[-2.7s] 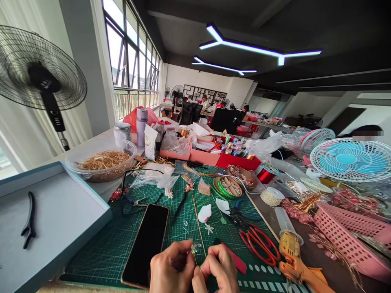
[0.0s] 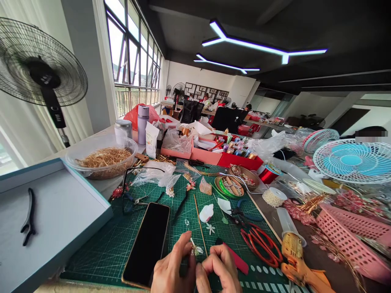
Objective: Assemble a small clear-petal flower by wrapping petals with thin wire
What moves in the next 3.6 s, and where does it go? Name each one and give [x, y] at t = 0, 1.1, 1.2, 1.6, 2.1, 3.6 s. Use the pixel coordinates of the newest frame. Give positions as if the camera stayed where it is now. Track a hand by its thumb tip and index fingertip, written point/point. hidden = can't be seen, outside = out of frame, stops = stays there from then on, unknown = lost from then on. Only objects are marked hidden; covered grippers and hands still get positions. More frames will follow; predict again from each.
left hand: [192, 251]/[190, 236] [189, 251]/[188, 234] [190, 252]/[188, 234] [195, 251]/[192, 242] [198, 247]/[197, 245] [201, 247]/[195, 241]

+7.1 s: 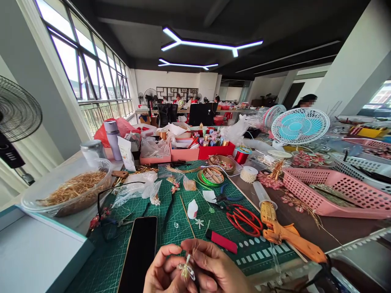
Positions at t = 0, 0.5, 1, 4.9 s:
small clear-petal wire flower: [187, 269] [189, 270] [192, 265] [198, 259]
right hand: [192, 249]/[182, 247] [197, 246]/[190, 248] [190, 239]/[195, 250] unknown

